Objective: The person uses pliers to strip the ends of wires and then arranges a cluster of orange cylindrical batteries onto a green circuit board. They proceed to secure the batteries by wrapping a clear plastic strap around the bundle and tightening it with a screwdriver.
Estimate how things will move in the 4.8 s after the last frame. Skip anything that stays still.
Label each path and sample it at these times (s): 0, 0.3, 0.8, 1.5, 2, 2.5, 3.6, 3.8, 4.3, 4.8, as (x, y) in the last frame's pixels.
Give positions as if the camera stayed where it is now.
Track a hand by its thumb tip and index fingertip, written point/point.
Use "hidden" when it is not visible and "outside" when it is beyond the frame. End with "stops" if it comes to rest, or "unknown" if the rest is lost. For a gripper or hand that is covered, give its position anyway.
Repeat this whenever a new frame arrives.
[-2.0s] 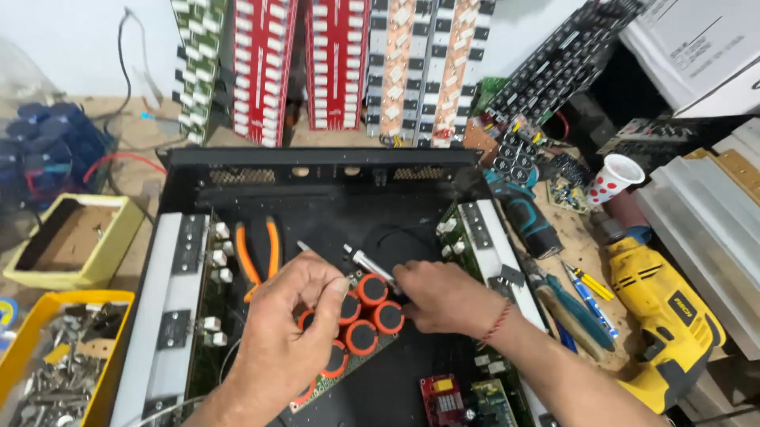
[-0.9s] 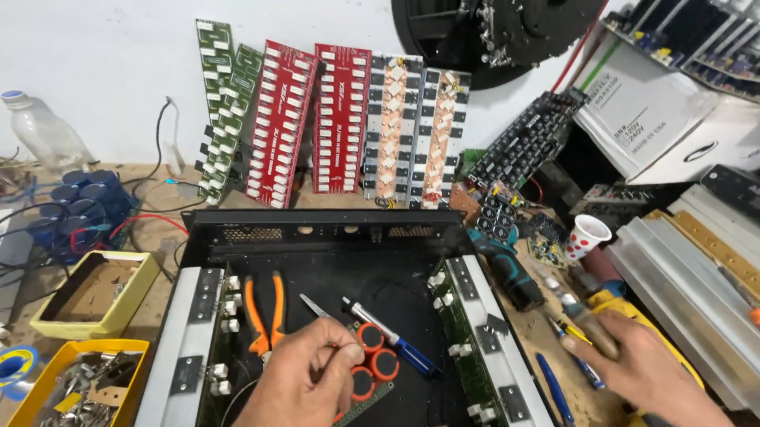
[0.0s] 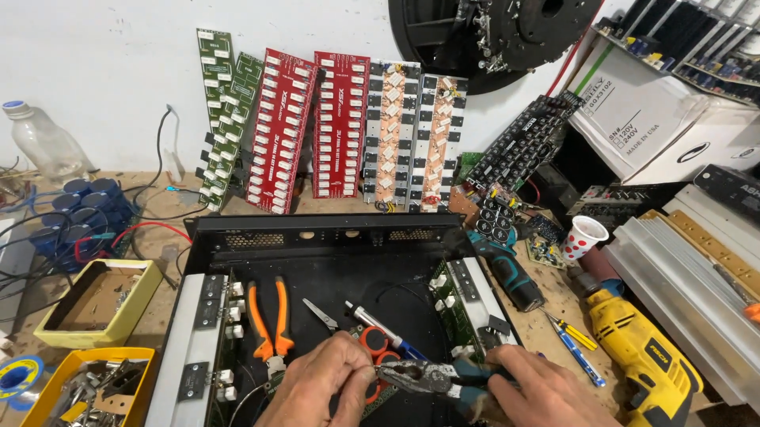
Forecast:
teal-handled combination pliers: (449, 380) (448, 383) (440, 405) (445, 402) (446, 399) (442, 411) (439, 412) (439, 409) (440, 396) (443, 382)
left hand: (369, 369)/(367, 379) (377, 357)/(376, 378) (369, 369)/(375, 398) (370, 370)/(371, 385) (372, 374)/(395, 368) (371, 385)/(402, 360) (373, 376)/(387, 386) (370, 375)/(375, 392) (361, 365)/(347, 390) (363, 358)/(357, 385)
right hand: (493, 377)/(486, 371) (478, 380)/(475, 382) (460, 416)/(453, 406) (480, 391)/(455, 388) (474, 386)/(462, 379) (464, 421)/(459, 426) (463, 407)/(440, 411) (458, 412)/(449, 417) (475, 389)/(454, 388) (475, 378)/(460, 365)

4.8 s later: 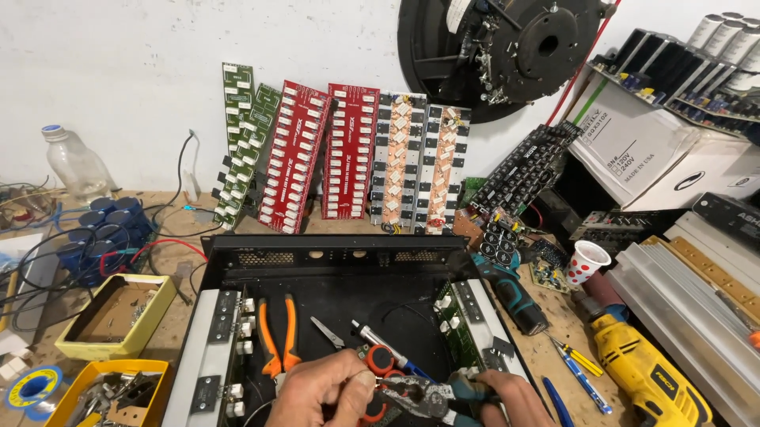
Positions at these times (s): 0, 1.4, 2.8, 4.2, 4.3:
left hand: (371, 377)/(364, 403) (374, 383)/(368, 402) (365, 385)/(363, 408) (382, 380)/(390, 373) (379, 381)/(391, 367)
right hand: (480, 400)/(466, 387) (483, 384)/(467, 349) (453, 415)/(454, 372) (481, 379)/(471, 353) (485, 373)/(474, 353)

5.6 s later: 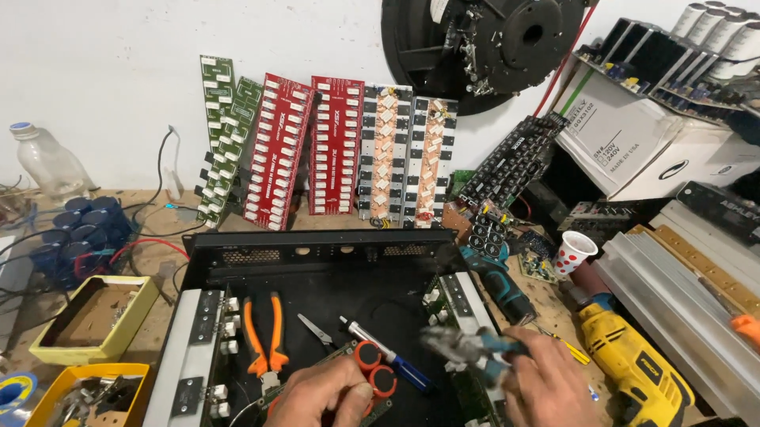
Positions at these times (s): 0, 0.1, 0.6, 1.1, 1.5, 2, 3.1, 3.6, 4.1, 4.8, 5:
teal-handled combination pliers: (477, 351) (508, 324) (523, 335) (519, 352) (512, 379) (512, 379) hidden hidden hidden hidden hidden
green circuit board with orange capacitors: (354, 382) (354, 382) (354, 382) (354, 382) (354, 382) (346, 393) (343, 366) (369, 356) (370, 369) (298, 349) (299, 349)
small metal wire piece: hidden hidden hidden (398, 399) (381, 392) hidden hidden hidden hidden hidden hidden
left hand: (368, 382)/(379, 396) (376, 386)/(377, 403) (370, 387)/(370, 411) (394, 393)/(371, 418) (379, 383)/(361, 409) outside/(359, 335) (359, 361)/(336, 317) (367, 400)/(352, 289) (363, 391)/(351, 301) (328, 340)/(334, 307) (328, 336)/(332, 305)
right hand: (501, 368)/(510, 363) (519, 358)/(528, 357) (527, 364)/(528, 363) (454, 384)/(435, 358) (386, 382)/(374, 365) (399, 358)/(391, 360) (404, 346)/(404, 363) (429, 339)/(428, 348) (425, 346)/(421, 357) (388, 390)/(380, 401) (386, 380)/(383, 387)

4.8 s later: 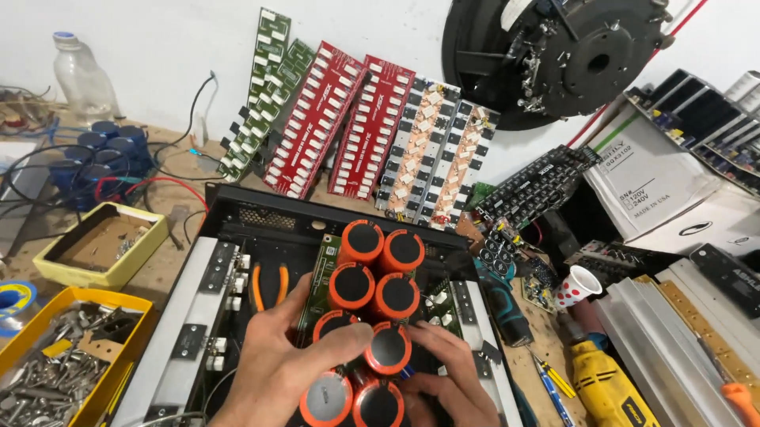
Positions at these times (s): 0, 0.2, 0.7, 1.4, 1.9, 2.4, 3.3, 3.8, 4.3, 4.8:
left hand: (365, 321)/(366, 290) (364, 317)/(363, 287) (359, 316)/(345, 293) (357, 316)/(300, 296) (356, 315)/(333, 294) (354, 320)/(292, 288) (357, 309)/(305, 302) (361, 320)/(298, 306) (360, 325)/(310, 311) (361, 326)/(306, 314)
right hand: (412, 384)/(395, 393) (406, 374)/(398, 380) (396, 377)/(389, 377) (385, 381)/(385, 384) (409, 374)/(404, 372) (409, 377)/(399, 368) (402, 380)/(396, 374) (395, 393)/(407, 376) (395, 401)/(408, 379) (394, 403)/(404, 383)

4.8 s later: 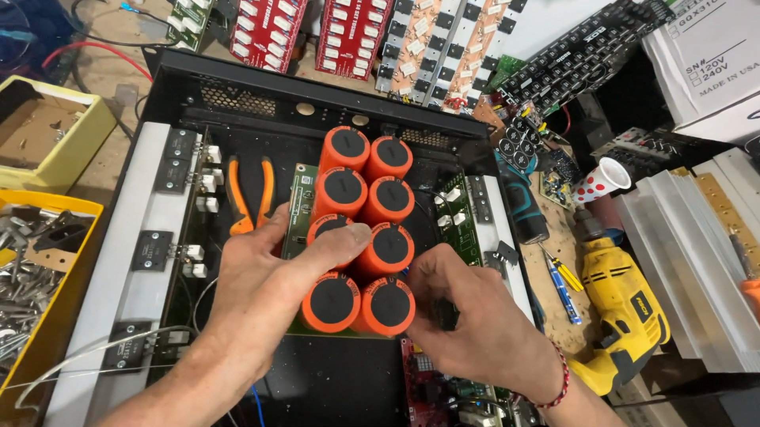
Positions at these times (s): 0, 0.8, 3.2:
green circuit board with orange capacitors: (354, 237) (352, 244) (345, 271)
left hand: (360, 233)/(293, 217) (359, 233)/(291, 218) (353, 248)/(343, 228)
right hand: (402, 313)/(414, 294) (400, 314)/(398, 283) (523, 301)/(509, 283)

